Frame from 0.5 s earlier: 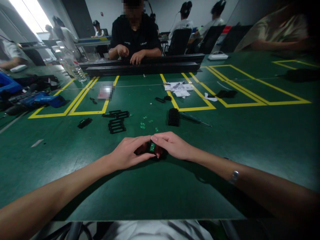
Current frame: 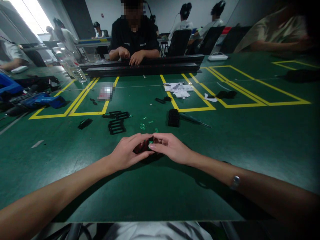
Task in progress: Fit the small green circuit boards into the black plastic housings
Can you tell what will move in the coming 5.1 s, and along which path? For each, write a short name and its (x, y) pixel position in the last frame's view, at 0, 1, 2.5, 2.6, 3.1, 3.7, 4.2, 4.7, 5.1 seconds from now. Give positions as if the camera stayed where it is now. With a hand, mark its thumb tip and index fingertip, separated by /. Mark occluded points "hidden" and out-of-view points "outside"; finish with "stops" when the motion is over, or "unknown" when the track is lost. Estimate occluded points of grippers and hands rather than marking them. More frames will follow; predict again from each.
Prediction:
small black plastic housing: (151, 142) (151, 143) (150, 141) (151, 141) (151, 142) (152, 136) (151, 136) stops
left hand: (151, 153)/(152, 137) (152, 158)/(154, 138) (152, 146)/(152, 152) (152, 146)/(151, 152) (152, 148)/(153, 152) (150, 142)/(154, 136) (150, 140)/(150, 137) (149, 140)/(146, 139) (149, 141)/(145, 139)
right hand: (148, 147)/(150, 148) (149, 147)/(156, 152) (149, 144)/(145, 148) (149, 145)/(145, 148) (149, 146)/(148, 149) (150, 140)/(146, 141) (151, 140)/(145, 137) (150, 140)/(146, 138) (149, 141)/(149, 142)

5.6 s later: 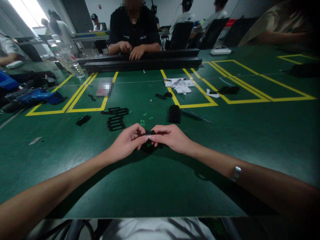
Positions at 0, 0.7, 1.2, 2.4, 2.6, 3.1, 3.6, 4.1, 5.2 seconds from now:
small green circuit board: (148, 135) (148, 134) (149, 134) (150, 136) (150, 136) (150, 137) (150, 139) (150, 141) (139, 164)
left hand: (149, 137)/(145, 137) (149, 138)/(145, 135) (148, 138)/(145, 136) (149, 139)/(146, 139) (149, 139)/(145, 139) (149, 141)/(146, 139) (148, 146)/(154, 131) (148, 147)/(152, 133) (148, 144)/(151, 130)

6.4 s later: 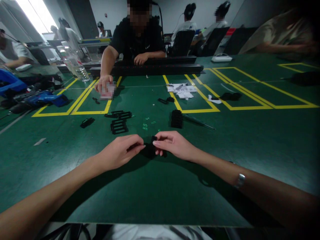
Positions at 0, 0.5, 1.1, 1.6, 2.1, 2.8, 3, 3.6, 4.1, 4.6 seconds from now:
left hand: (143, 149)/(142, 149) (143, 150)/(147, 148) (144, 152)/(148, 146) (143, 151)/(149, 142) (143, 150)/(149, 142) (143, 152)/(149, 143) (145, 153)/(152, 146) (149, 152)/(156, 145) (148, 152)/(155, 143) (148, 152)/(155, 142)

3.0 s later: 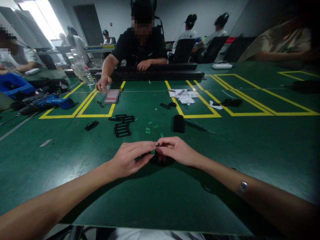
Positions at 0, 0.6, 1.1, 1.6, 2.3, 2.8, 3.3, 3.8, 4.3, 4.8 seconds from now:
right hand: (156, 150)/(156, 152) (158, 146)/(156, 152) (157, 146)/(157, 152) stops

